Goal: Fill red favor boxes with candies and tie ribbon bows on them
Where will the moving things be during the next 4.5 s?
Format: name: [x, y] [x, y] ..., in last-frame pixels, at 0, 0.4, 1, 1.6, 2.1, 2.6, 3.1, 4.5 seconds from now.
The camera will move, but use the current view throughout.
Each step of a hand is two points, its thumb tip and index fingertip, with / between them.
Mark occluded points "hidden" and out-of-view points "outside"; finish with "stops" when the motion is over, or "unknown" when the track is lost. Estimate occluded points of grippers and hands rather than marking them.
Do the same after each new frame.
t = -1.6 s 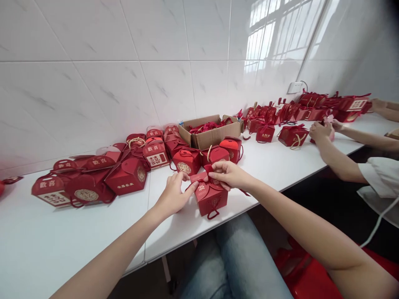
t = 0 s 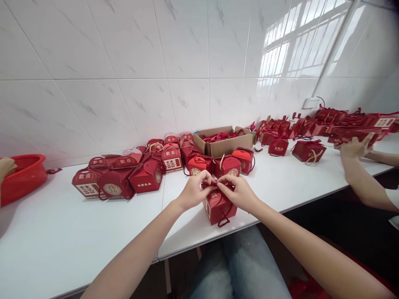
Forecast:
left hand: [214, 186]/[208, 185] [213, 183]/[214, 184] [215, 180]/[216, 178] [214, 185]/[218, 184] [214, 183]/[219, 180] [210, 184]/[210, 186] [214, 180]/[219, 186] [220, 185]/[218, 186]
right hand: [219, 185]/[216, 185] [221, 183]/[218, 187] [219, 181]/[218, 187] [228, 186]/[223, 174] [221, 181]/[217, 176] [228, 182]/[223, 180] [228, 180]/[216, 178] [231, 186]/[221, 183]

